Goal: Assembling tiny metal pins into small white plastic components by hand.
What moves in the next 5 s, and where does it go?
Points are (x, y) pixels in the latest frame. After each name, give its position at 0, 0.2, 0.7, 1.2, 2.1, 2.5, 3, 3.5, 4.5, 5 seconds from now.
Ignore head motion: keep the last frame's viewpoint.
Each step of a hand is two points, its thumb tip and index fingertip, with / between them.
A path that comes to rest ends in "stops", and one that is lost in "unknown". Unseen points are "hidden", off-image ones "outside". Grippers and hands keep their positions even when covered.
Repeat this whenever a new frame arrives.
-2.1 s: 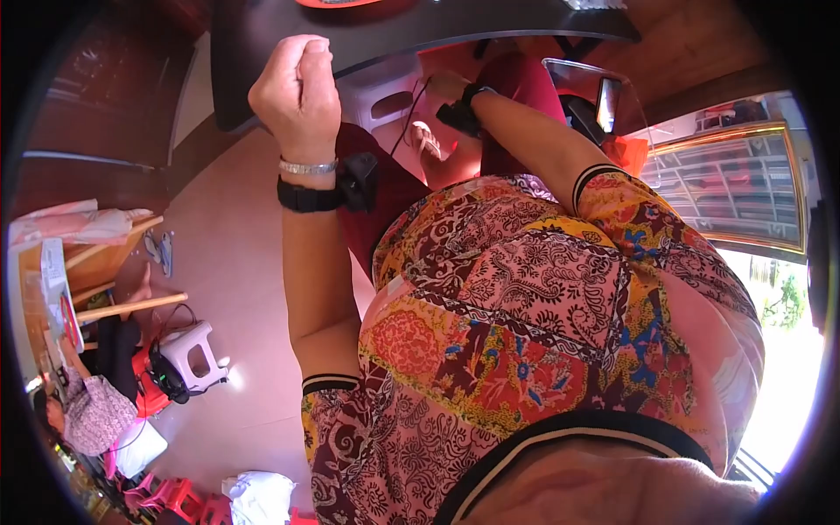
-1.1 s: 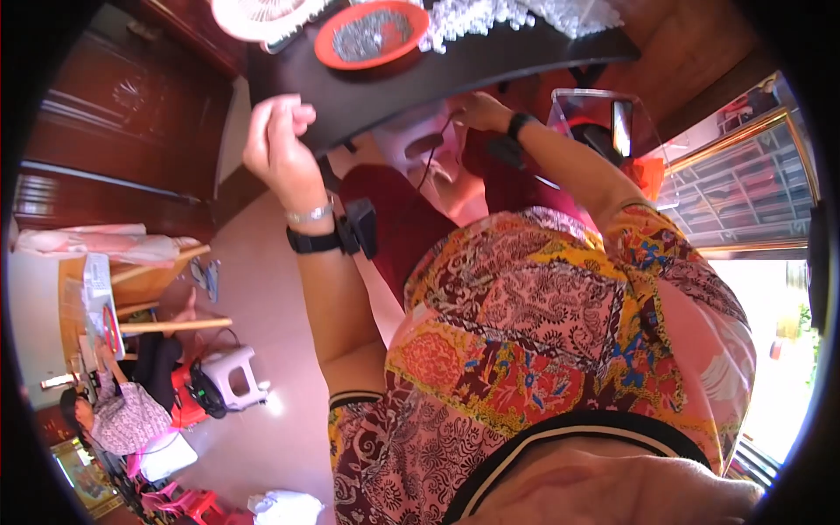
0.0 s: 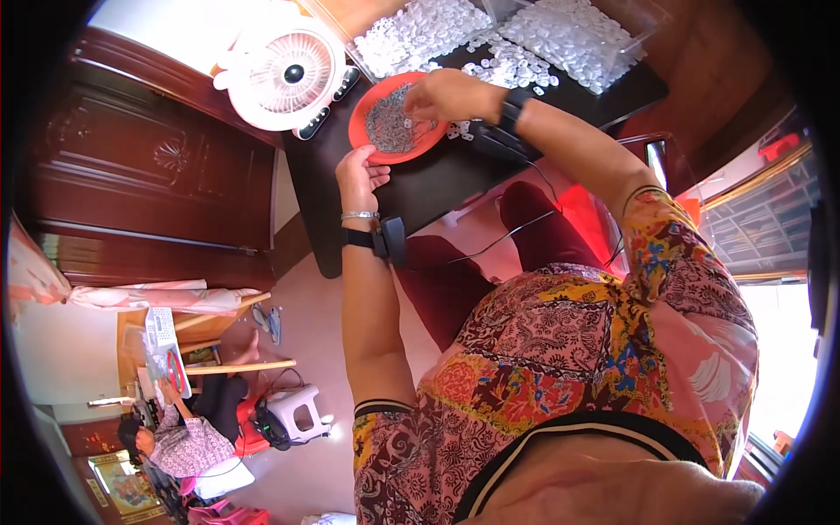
orange bowl of metal pins: (398, 118) (417, 147) stops
small white plastic piece: hidden hidden hidden (404, 142) hidden hidden (388, 140) (380, 139) (389, 143) (397, 144)
left hand: (366, 147)/(373, 147) (351, 146)/(354, 143) (396, 131)/(417, 138) (400, 144)/(408, 152) (401, 143)/(411, 155) (388, 139)/(403, 147) (388, 141)/(401, 151) (378, 140)/(388, 153) (389, 146)/(399, 157) (395, 147)/(402, 161)
right hand: (418, 117)/(411, 108) (417, 134)/(413, 127) (410, 131)/(405, 129) (416, 152)/(406, 141) (414, 146)/(415, 139) (407, 156)/(404, 144) (407, 143)/(410, 137) (430, 163)/(432, 159) (412, 134)/(402, 129) (401, 126)/(401, 138)

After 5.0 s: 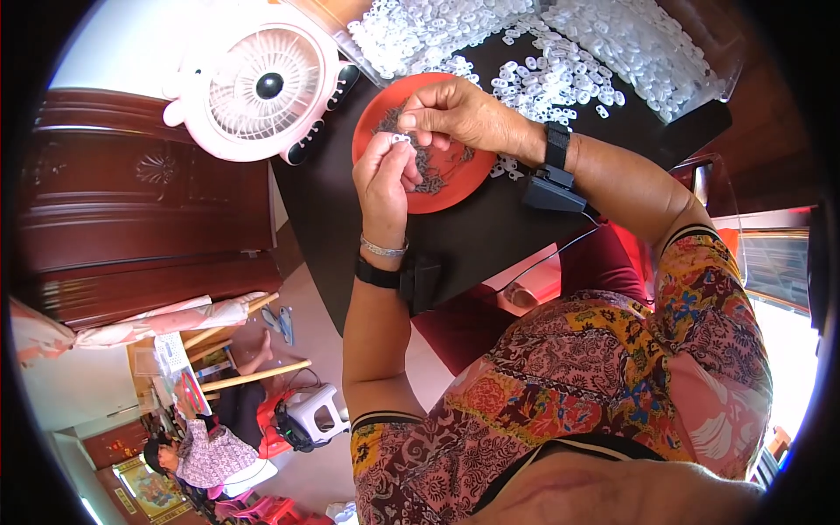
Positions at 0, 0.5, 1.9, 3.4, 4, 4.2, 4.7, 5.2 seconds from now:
tiny metal pin: (398, 130) (404, 131) (405, 132) hidden (402, 144) (406, 143) (412, 144) (413, 145)
left hand: (399, 143)/(409, 159) (407, 141)/(416, 159) (403, 142)/(411, 156) (402, 155)/(423, 157) (399, 156)/(409, 173) (406, 155)/(414, 171) (412, 155)/(421, 169) (412, 156)/(423, 170)
right hand: (403, 119)/(404, 132) (404, 125)/(409, 139) (416, 92)/(417, 86) (412, 134)/(408, 136) (417, 125)/(408, 125) stops

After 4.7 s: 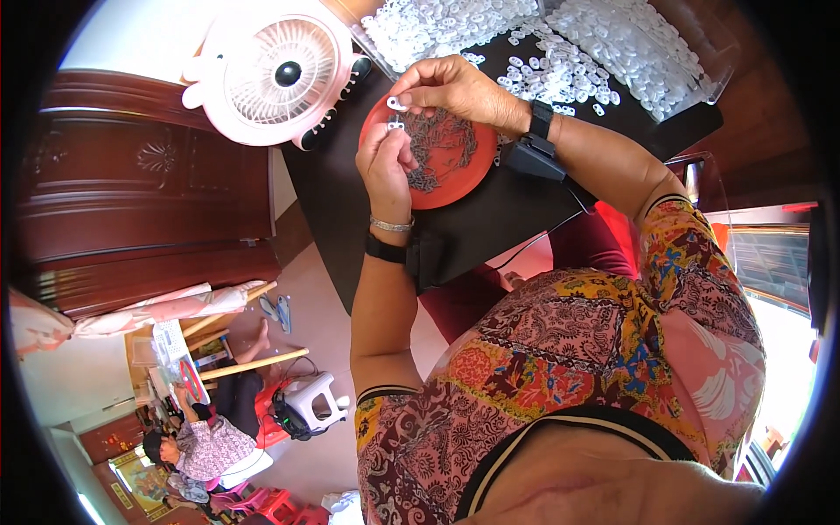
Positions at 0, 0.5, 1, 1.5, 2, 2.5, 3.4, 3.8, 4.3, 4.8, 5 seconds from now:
small white oval plastic piece: (396, 102) (397, 109) (398, 109) (398, 111) (398, 111) (399, 110) (394, 122) (403, 134) stops
right hand: (402, 100)/(394, 101) (402, 106)/(393, 105) (402, 107)/(396, 107) (400, 109)/(396, 110) (401, 109)/(396, 108) (403, 109)/(396, 109) (405, 138)/(395, 128) (409, 148)/(392, 128) stops

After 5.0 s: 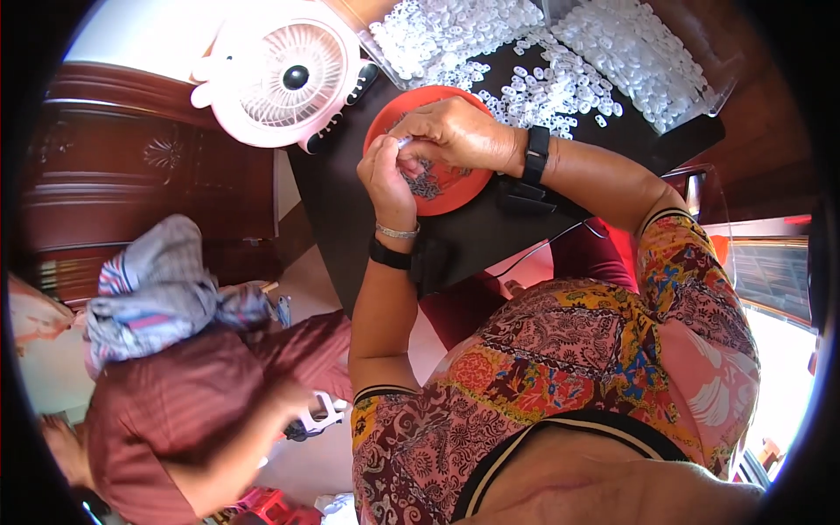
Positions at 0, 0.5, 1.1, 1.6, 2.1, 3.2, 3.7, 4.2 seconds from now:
small white plastic piece: (402, 142) outside hidden hidden hidden hidden hidden hidden
small white oval plastic piece: (402, 140) outside hidden hidden hidden hidden hidden hidden
left hand: (386, 138)/(407, 146) (406, 123)/(423, 138) (413, 98)/(426, 111) (414, 126)/(426, 132) (322, 221)/(306, 218) (292, 234)/(275, 230) (292, 249)/(276, 242) (327, 241)/(303, 235)
right hand: (410, 155)/(397, 139) outside (567, 136)/(568, 115) (552, 132)/(558, 113) (453, 124)/(456, 110) (408, 140)/(412, 129) (408, 156)/(412, 143) (458, 134)/(458, 121)

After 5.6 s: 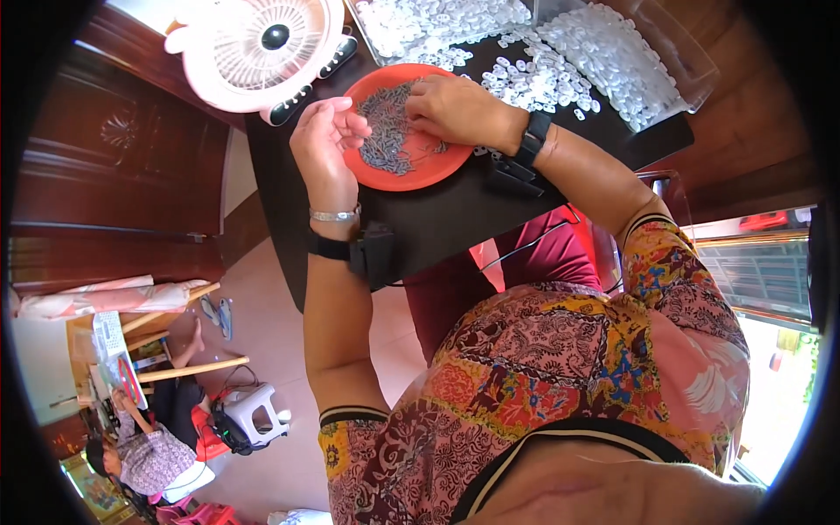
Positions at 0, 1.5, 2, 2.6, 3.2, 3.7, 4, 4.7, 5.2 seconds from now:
left hand: (326, 103)/(348, 100) (412, 151)/(412, 157) (382, 138)/(388, 146) (391, 141)/(396, 151) (384, 147)/(391, 157) (389, 149)/(395, 158) (390, 150)/(396, 160) (385, 150)/(392, 161) (370, 140)/(381, 150)
right hand: (419, 124)/(418, 113) (414, 141)/(420, 139) (481, 43)/(483, 38) (472, 79)/(470, 72) (506, 92)/(506, 82) (508, 85)/(513, 81) (478, 86)/(478, 80) (479, 104)/(479, 98) (489, 104)/(483, 97)

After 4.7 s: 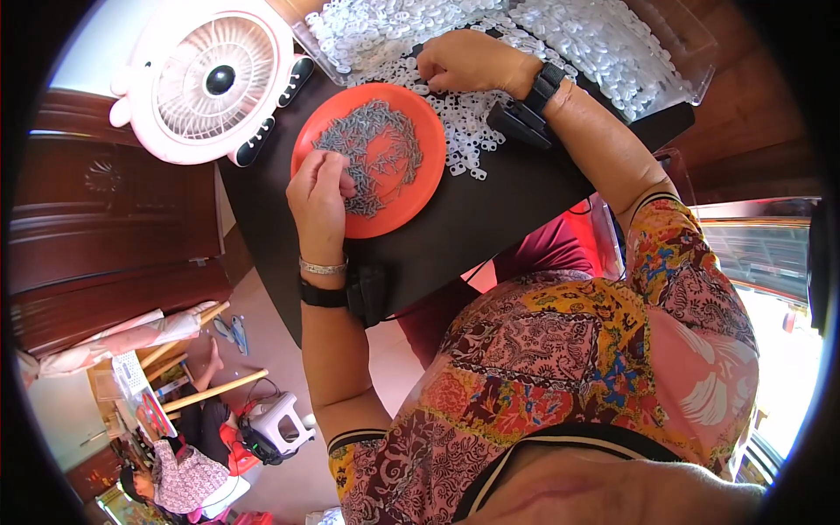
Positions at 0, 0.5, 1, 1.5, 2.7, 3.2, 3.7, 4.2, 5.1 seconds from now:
small white plastic piece: hidden hidden hidden hidden (325, 153) (330, 153) (328, 151) (353, 149) (366, 161)
left hand: (335, 156)/(346, 166) (314, 152)/(328, 158) (328, 150)/(340, 158) (334, 150)/(345, 158) (328, 155)/(339, 171) (330, 155)/(338, 173) (327, 155)/(339, 170) (355, 152)/(365, 164) (366, 165)/(374, 177)
right hand: (435, 83)/(434, 76) (446, 80)/(438, 75) (433, 69)/(428, 61) (435, 84)/(439, 75) (388, 148)/(381, 142) (387, 166)/(386, 154) (382, 168)/(378, 159) (356, 129)/(355, 140) (361, 152)/(373, 152)

